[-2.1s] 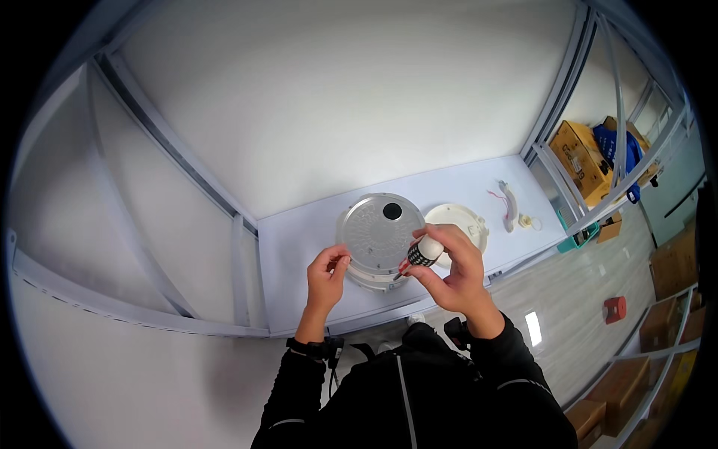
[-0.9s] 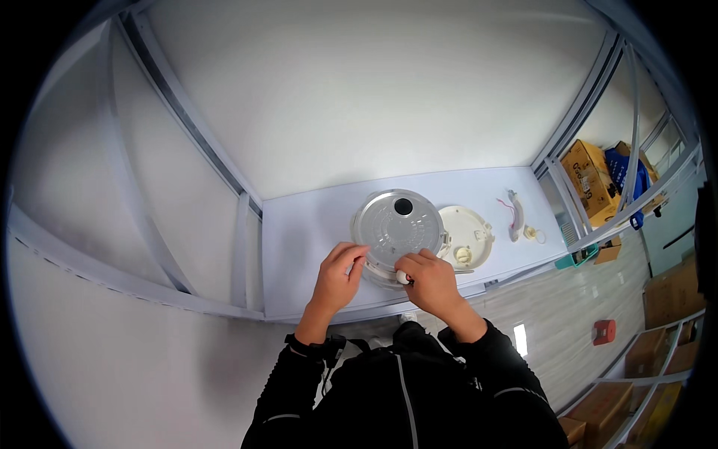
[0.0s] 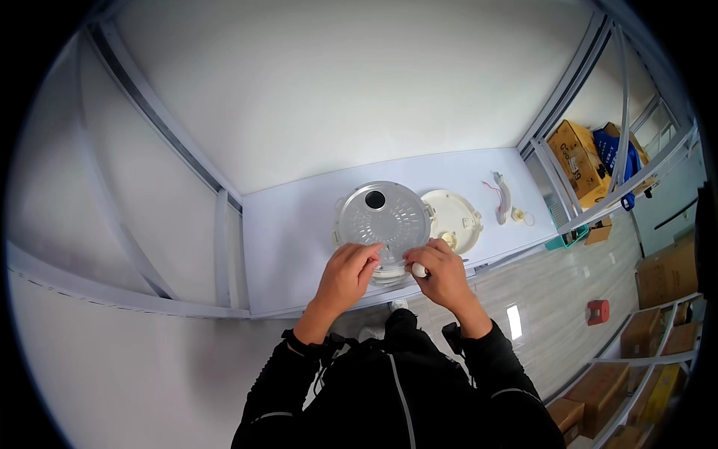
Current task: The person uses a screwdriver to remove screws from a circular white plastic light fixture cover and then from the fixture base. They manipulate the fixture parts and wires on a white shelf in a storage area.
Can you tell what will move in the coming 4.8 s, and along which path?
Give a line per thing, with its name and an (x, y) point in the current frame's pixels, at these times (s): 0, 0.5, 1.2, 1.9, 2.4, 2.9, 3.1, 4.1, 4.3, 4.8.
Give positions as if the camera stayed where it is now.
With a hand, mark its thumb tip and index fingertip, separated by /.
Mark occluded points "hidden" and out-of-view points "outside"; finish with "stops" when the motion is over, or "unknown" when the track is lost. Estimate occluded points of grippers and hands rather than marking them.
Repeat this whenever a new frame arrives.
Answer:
red and black screwdriver with white cap: (417, 269) (416, 257) (463, 255) (464, 259) (468, 258) (469, 258) (470, 260) (443, 245) (433, 243) (425, 239)
left hand: (374, 262)/(379, 245) (378, 263)/(381, 247) (382, 260)/(386, 246) (387, 261)/(390, 255) (387, 264)/(389, 254) (387, 266)/(387, 263) stops
right hand: (412, 269)/(409, 259) (415, 258)/(408, 246) (442, 250)/(453, 238) (443, 254)/(455, 246) (447, 251)/(458, 245) (448, 251)/(460, 247) (449, 253)/(461, 248) (424, 250)/(447, 222) (411, 250)/(433, 221) (396, 248)/(421, 204)

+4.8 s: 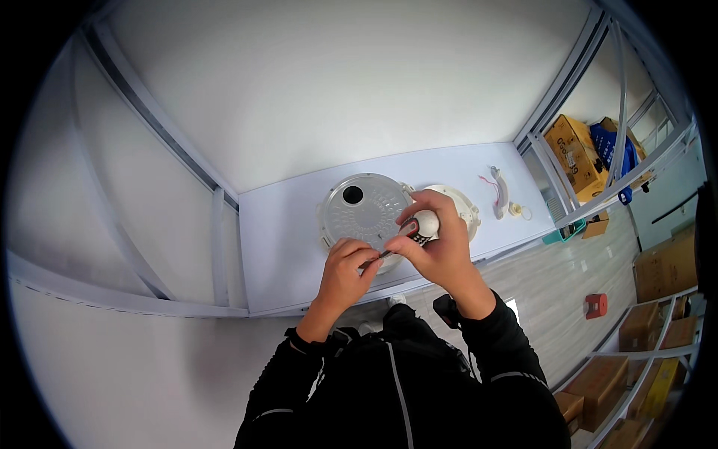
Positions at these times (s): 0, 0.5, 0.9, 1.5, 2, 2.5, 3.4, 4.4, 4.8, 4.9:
red and black screwdriver with white cap: (412, 232) (396, 235) (394, 231) (395, 225) (383, 231) (380, 237) (387, 238) (390, 233) (399, 231) (400, 230)
right hand: (383, 242)/(407, 197) (386, 249)/(377, 202) (382, 235)/(376, 193) (379, 236)/(382, 195) (379, 244)/(371, 209) (377, 252)/(366, 212) (369, 250)/(371, 206) (390, 247)/(380, 208) (385, 242)/(395, 213) (384, 233)/(404, 209)

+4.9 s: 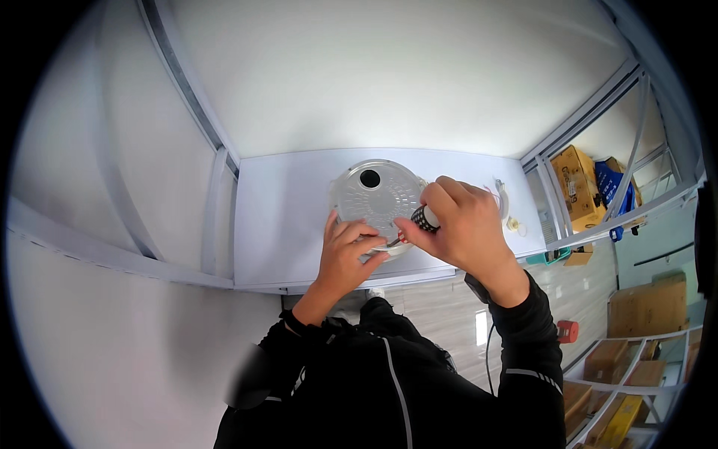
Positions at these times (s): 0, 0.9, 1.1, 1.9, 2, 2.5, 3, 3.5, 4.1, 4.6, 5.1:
red and black screwdriver with white cap: (421, 222) (412, 230) (415, 233) (406, 231) (405, 233) (410, 233) (413, 227) (418, 223) (411, 228) (484, 224) (427, 225)
left hand: (384, 257)/(383, 244) (384, 259)/(383, 246) (387, 259)/(384, 246) (387, 258)/(385, 245) (387, 258)/(385, 245) (387, 257)/(386, 245) (386, 256)/(385, 244) (387, 255)/(385, 245) (387, 252)/(382, 245) (384, 232)/(382, 225) (386, 225)/(386, 224)
right hand: (403, 223)/(429, 203) (426, 242)/(431, 215) (418, 250)/(421, 223) (413, 239)/(419, 220) (412, 239)/(423, 221) (418, 248)/(415, 217) (418, 219)/(441, 208) (429, 235)/(428, 209) (414, 234)/(430, 214) (475, 208)/(482, 199) (419, 225)/(420, 220)

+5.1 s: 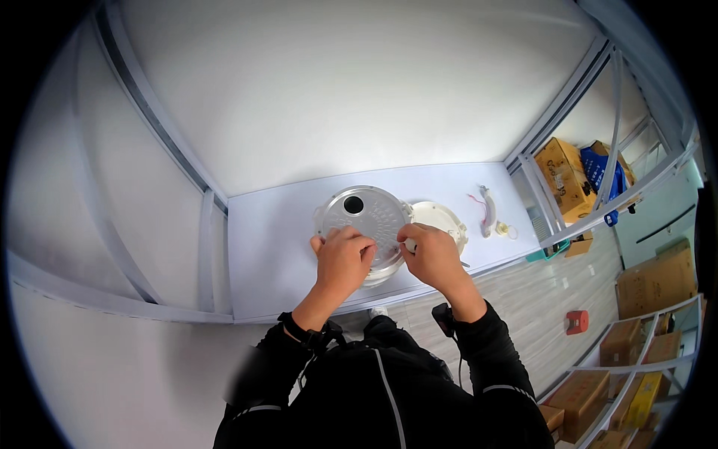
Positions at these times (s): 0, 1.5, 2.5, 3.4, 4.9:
red and black screwdriver with white cap: (411, 245) (398, 250) (398, 256) (387, 275) (391, 250)
round white fixture base with silver plate: (365, 230) (365, 231) (350, 244) (350, 247) (340, 234)
left hand: (371, 249)/(372, 248) (330, 235)/(326, 232) (340, 272)/(335, 270) (329, 283)/(328, 275) (342, 279)/(348, 273)
right hand: (403, 245)/(403, 240) (387, 254)/(391, 247) (384, 259)/(388, 254) (374, 284)/(376, 278) (378, 254)/(380, 249)

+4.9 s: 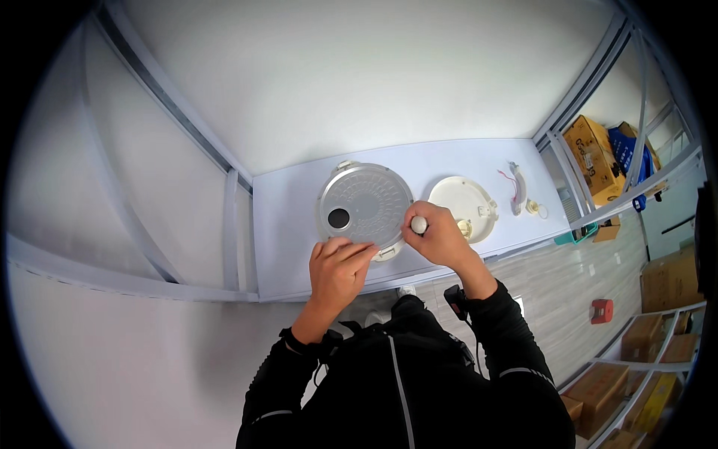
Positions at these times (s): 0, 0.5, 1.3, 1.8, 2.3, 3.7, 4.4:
red and black screwdriver with white cap: (418, 226) (403, 227) (426, 223) (400, 223) (395, 222) (384, 226) (376, 236)
left hand: (369, 255)/(375, 249) (373, 254)/(374, 249) (373, 253)/(367, 235) (374, 253)/(367, 236) (375, 253)/(369, 237) stops
right hand: (406, 229)/(408, 224) (391, 231)/(396, 225) (412, 239)/(409, 202) (393, 231)/(391, 190) (384, 230)/(383, 187) (373, 233)/(369, 194) (386, 233)/(355, 202)

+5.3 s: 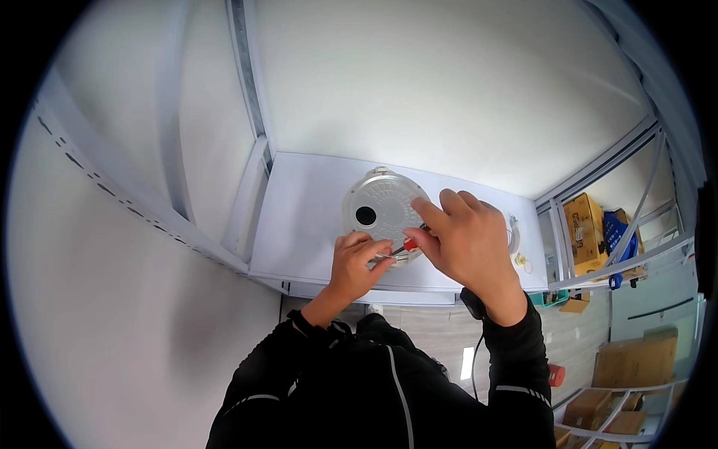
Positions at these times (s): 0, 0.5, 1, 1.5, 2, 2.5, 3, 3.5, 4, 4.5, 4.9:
right hand: (418, 236)/(422, 205) (426, 254)/(421, 227) (422, 266)/(428, 234) (423, 253)/(452, 236) (429, 252)/(423, 229) (425, 244)/(435, 226) (419, 239)/(434, 232) (424, 252)/(423, 228) (420, 238)/(443, 226) (433, 257)/(425, 233) (418, 250)/(431, 231)

